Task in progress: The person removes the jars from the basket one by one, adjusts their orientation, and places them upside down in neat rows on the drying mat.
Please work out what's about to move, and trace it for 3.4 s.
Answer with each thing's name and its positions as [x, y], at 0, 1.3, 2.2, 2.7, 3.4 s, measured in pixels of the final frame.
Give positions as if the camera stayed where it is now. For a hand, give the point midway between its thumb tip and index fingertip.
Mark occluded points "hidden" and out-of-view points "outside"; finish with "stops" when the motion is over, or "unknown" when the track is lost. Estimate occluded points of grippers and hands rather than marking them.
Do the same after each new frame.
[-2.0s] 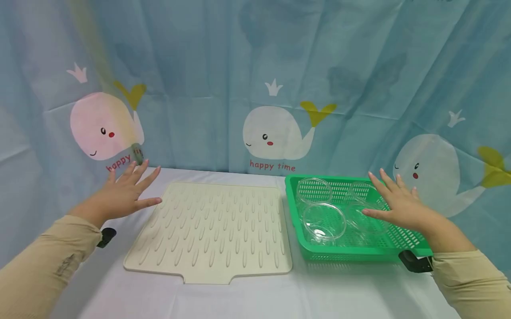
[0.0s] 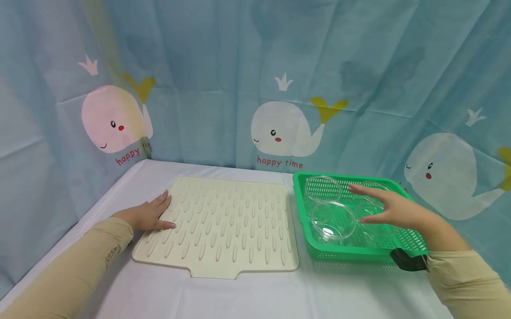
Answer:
clear plastic jar: [331, 224] [331, 224] [330, 221] [342, 202] [316, 178]
right hand: [352, 204] [333, 222] [331, 216] [345, 197] [320, 174]

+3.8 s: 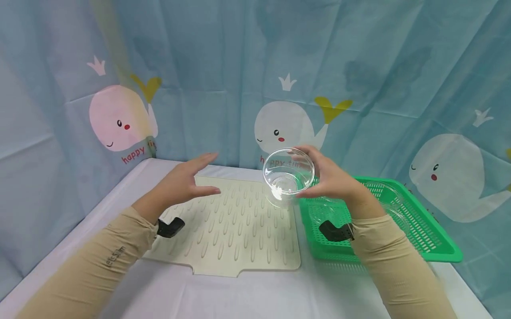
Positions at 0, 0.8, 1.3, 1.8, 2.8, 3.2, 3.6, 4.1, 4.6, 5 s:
clear plastic jar: [287, 177] [263, 195] [255, 181] [248, 164] [251, 164] [251, 165] [254, 166] [253, 167] [238, 169] [218, 173]
left hand: [214, 173] [255, 195] [248, 185] [222, 156] [217, 163] [204, 166] [179, 176] [171, 199] [171, 211] [171, 211]
right hand: [288, 174] [261, 195] [265, 182] [277, 164] [267, 169] [272, 167] [276, 167] [272, 169] [251, 168] [224, 168]

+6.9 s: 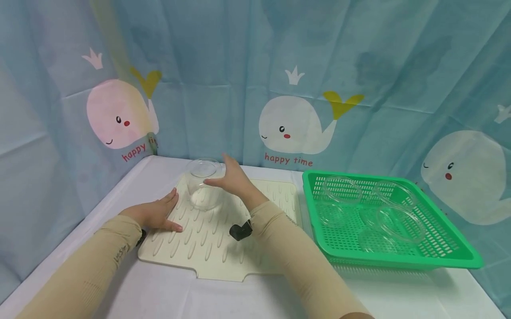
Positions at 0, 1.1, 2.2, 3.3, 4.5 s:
clear plastic jar: [338, 201] [338, 201] [338, 201] [334, 198] [331, 192]
right hand: [208, 166] [290, 144] [348, 185] [340, 185] [332, 181]

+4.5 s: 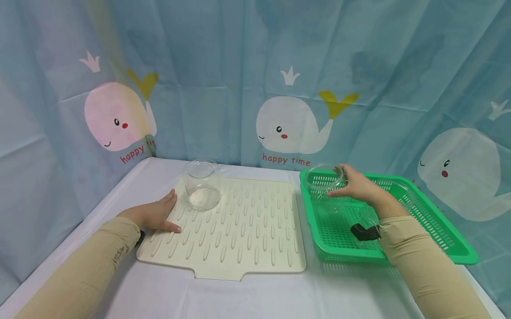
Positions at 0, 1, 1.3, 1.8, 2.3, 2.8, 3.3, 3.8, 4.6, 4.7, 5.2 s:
clear plastic jar: [327, 191] [328, 175] [323, 164] [287, 163] [256, 186] [257, 198] [258, 180] [257, 170] [253, 172] [253, 172] [256, 165]
left hand: [171, 213] [158, 191] [159, 172] [195, 167] [239, 187] [251, 200] [236, 180] [224, 172] [228, 181] [227, 181] [210, 173]
right hand: [328, 180] [329, 167] [322, 158] [287, 164] [258, 188] [254, 201] [269, 170] [279, 161] [277, 162] [276, 162] [269, 153]

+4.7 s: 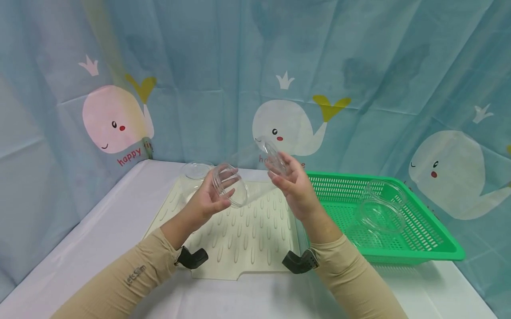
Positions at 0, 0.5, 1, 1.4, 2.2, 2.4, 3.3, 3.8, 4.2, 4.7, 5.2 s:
clear plastic jar: [250, 172] [252, 164] [251, 167] [248, 174] [253, 189] stops
left hand: [224, 181] [208, 174] [173, 168] [166, 187] [168, 210] stops
right hand: [272, 162] [265, 154] [254, 156] [248, 162] [249, 176] [251, 177] [256, 171] [268, 161] [302, 157] [351, 168] [381, 189]

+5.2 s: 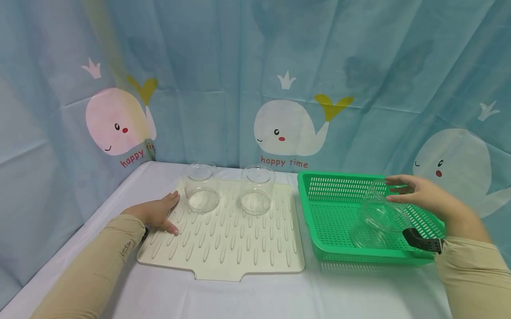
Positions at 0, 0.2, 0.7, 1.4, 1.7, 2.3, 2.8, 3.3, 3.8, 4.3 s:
clear plastic jar: [380, 225] [380, 225] [375, 225] [342, 214] [336, 212] [332, 209] [328, 208] [330, 203] [332, 199] [338, 182]
right hand: [384, 189] [392, 196] [389, 211] [359, 200] [347, 200] [333, 200] [330, 197] [329, 192] [331, 188] [339, 174]

